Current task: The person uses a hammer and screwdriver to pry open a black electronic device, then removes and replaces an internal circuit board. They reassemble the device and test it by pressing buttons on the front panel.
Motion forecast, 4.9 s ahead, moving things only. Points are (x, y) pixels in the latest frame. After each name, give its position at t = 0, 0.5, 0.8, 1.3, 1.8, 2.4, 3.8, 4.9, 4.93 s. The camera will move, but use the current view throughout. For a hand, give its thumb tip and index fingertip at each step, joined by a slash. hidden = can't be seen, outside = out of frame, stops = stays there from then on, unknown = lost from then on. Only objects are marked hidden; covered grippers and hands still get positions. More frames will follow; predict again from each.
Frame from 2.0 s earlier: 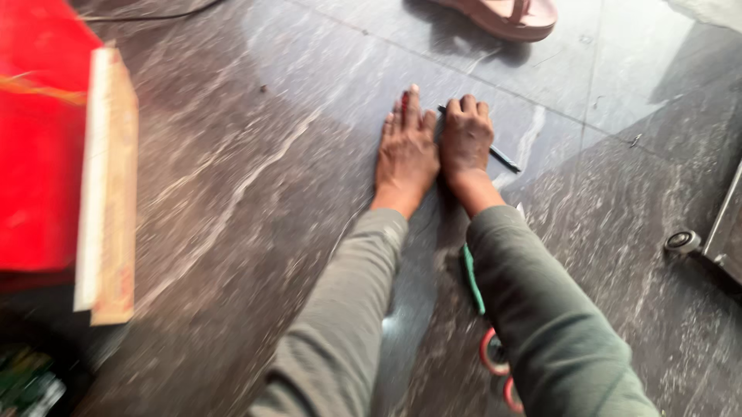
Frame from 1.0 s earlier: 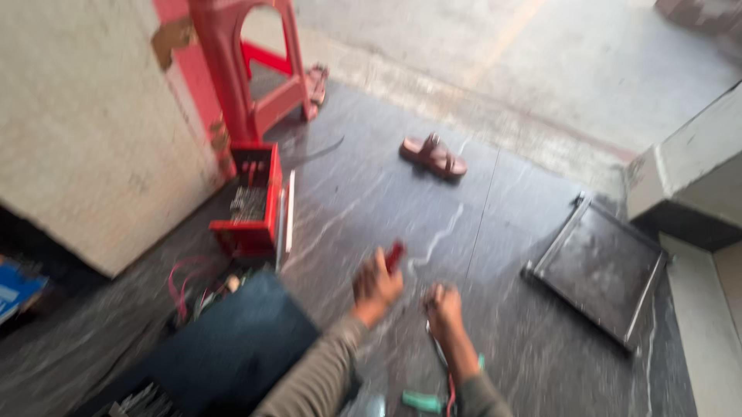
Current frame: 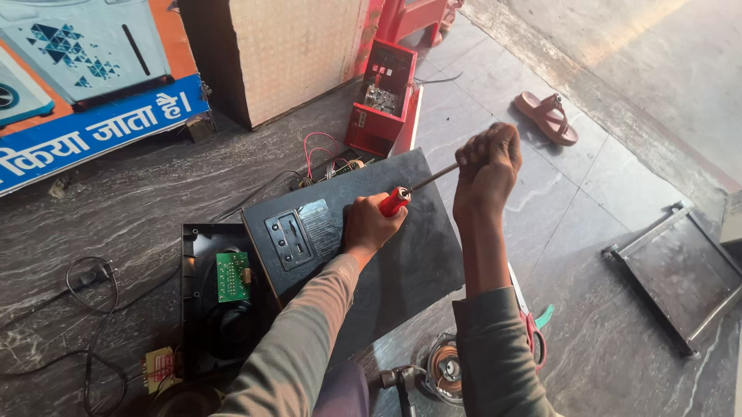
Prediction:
metal screwdriver shaft: (445, 171) (471, 188) (486, 199) (455, 156) (458, 154) (445, 172) (428, 177) (419, 190) (419, 190)
right hand: (513, 125)/(492, 138) (439, 152)/(428, 135) (415, 200)/(402, 195) (409, 195)/(408, 189) (406, 200)/(372, 180) (519, 95)/(488, 91) (506, 110)/(476, 141) (497, 113)/(472, 150) (496, 114)/(471, 149)

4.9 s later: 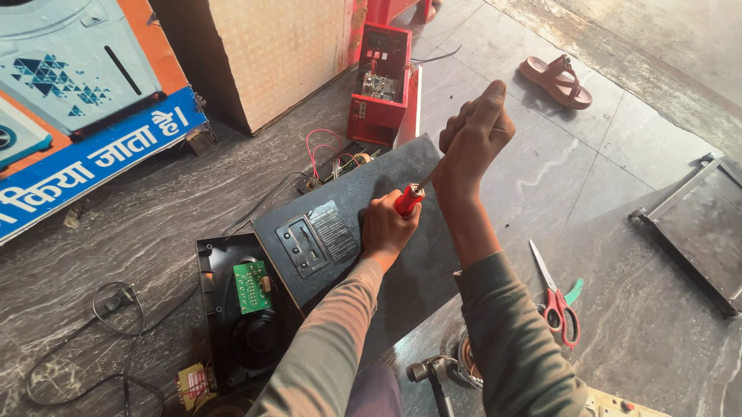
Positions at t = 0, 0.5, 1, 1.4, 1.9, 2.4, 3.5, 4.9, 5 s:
metal screwdriver shaft: (430, 177) (418, 176) (450, 164) (477, 154) (468, 150) (468, 154) (436, 171) (463, 183) (461, 181)
left hand: (418, 198)/(403, 208) (411, 193)/(400, 202) (416, 200)/(402, 204) (429, 194)/(402, 190) (425, 191)/(400, 185) (423, 197)/(399, 188) (427, 196)/(406, 201) (429, 211)/(410, 211) (430, 208)/(409, 209)
right hand: (504, 87)/(480, 128) (490, 76)/(464, 115) unknown

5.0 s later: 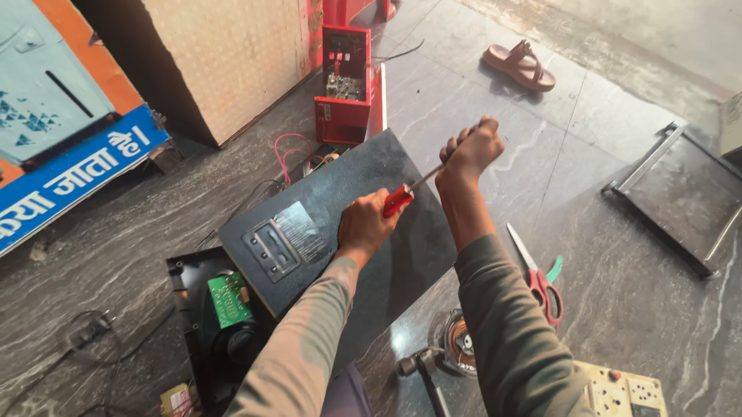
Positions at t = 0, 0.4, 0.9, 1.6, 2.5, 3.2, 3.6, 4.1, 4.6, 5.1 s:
red screwdriver handle: (397, 200) (394, 200) (426, 238) (491, 320) (466, 319) (518, 284) (420, 340) (477, 289) (483, 277) (472, 289)
metal screwdriver shaft: (434, 173) (434, 169) (480, 209) (531, 297) (498, 299) (627, 263) (603, 253) (578, 244) (558, 250) (550, 257)
left hand: (406, 203)/(386, 206) (406, 201)/(387, 203) (437, 238)/(424, 228) (511, 344)/(494, 345) (477, 328)/(471, 331) (518, 301)/(511, 296) (451, 344)/(453, 328) (515, 314)/(493, 304) (513, 298)/(488, 266) (505, 297)/(479, 274)
right hand: (487, 116)/(479, 133) (486, 115)/(474, 137) (544, 157)/(540, 144) (614, 231)/(584, 251) (609, 205)/(570, 239) (674, 237)/(633, 279) unknown

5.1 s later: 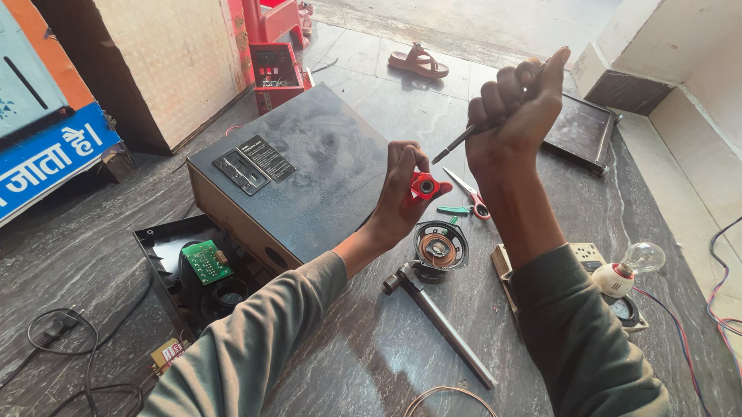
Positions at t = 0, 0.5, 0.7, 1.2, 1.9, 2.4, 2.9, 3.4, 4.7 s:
red screwdriver handle: (423, 188) (426, 178) (431, 183) (430, 172) (429, 174) (442, 168) (432, 168) (417, 188) (425, 214)
metal screwdriver shaft: (468, 133) (473, 133) (472, 131) (472, 130) (476, 130) (477, 108) (459, 123) (444, 148) (439, 182)
left hand: (450, 187)/(424, 169) (459, 183)/(428, 167) (460, 177)/(428, 168) (457, 177)/(439, 151) (452, 166)/(426, 167) (470, 168)/(450, 179) (449, 169)/(443, 181) (428, 189)/(419, 202) (439, 214)/(431, 229)
right hand: (572, 51)/(530, 89) (579, 51)/(536, 89) (577, 49)/(536, 89) (576, 53)/(535, 89) (586, 44)/(541, 83) (553, 7)/(518, 72) outside/(521, 29) (495, 44)/(490, 81) (479, 82)/(473, 125)

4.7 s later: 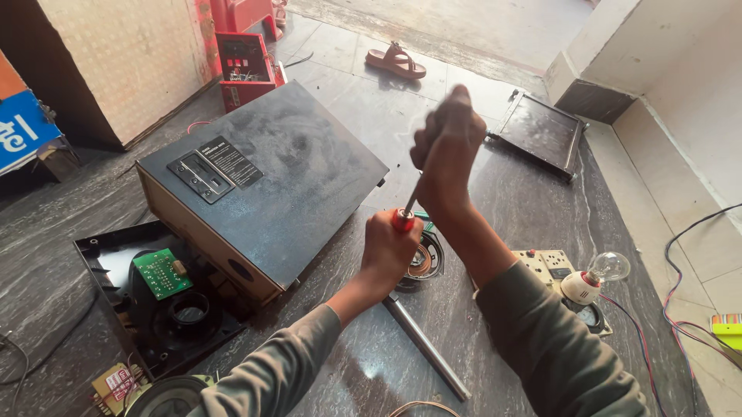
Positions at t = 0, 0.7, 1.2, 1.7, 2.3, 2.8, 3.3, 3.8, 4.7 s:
red screwdriver handle: (401, 221) (449, 193) (449, 199) (468, 209) (463, 179) (465, 174) (392, 200) (366, 178) (233, 249)
metal screwdriver shaft: (416, 191) (480, 161) (479, 157) (498, 172) (492, 153) (505, 138) (426, 149) (377, 124) (205, 258)
left hand: (415, 222)/(407, 236) (459, 204)/(449, 202) (475, 208)/(451, 216) (469, 205)/(452, 247) (477, 181)/(428, 221) (476, 174)/(436, 217) (401, 167)/(392, 207) (346, 165)/(365, 183) (157, 263)/(134, 251)
right hand: (459, 89)/(451, 134) (606, 33)/(556, 96) (591, 17)/(553, 86) (567, 87)/(552, 104) (547, 97)/(546, 109) (551, 88)/(531, 108) (435, 127)/(419, 142) (354, 154)/(352, 162) (231, 255)/(255, 248)

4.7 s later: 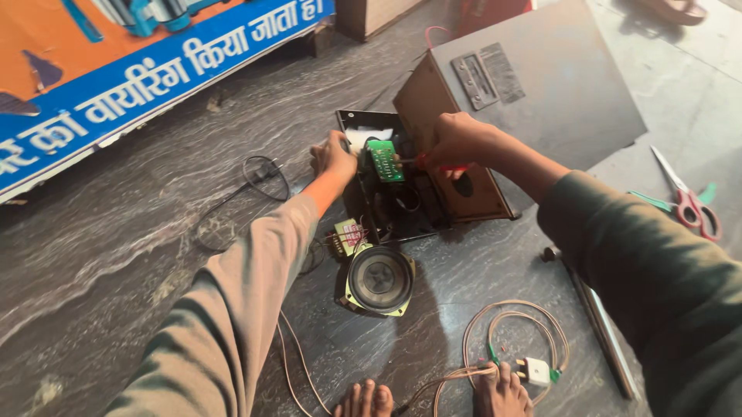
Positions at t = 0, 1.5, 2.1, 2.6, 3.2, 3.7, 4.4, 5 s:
red screwdriver handle: (427, 161) (395, 131) (393, 128) (391, 129) (386, 110) (383, 108) (381, 98) (381, 100)
metal screwdriver shaft: (401, 161) (373, 145) (371, 146) (372, 147) (368, 144) (366, 147) (368, 126) hidden
left hand: (352, 151)/(339, 135) (348, 173)/(366, 143) (348, 177)/(365, 147) (347, 175)/(365, 146) (349, 180)/(359, 147) (346, 170)/(353, 137) (376, 118)/(387, 99) (383, 111)/(390, 100)
right hand: (424, 166)/(444, 167) (406, 128)/(410, 128) (406, 124)/(408, 125) (402, 125)/(404, 120) (381, 98)/(400, 88) (371, 86)/(389, 78) stops

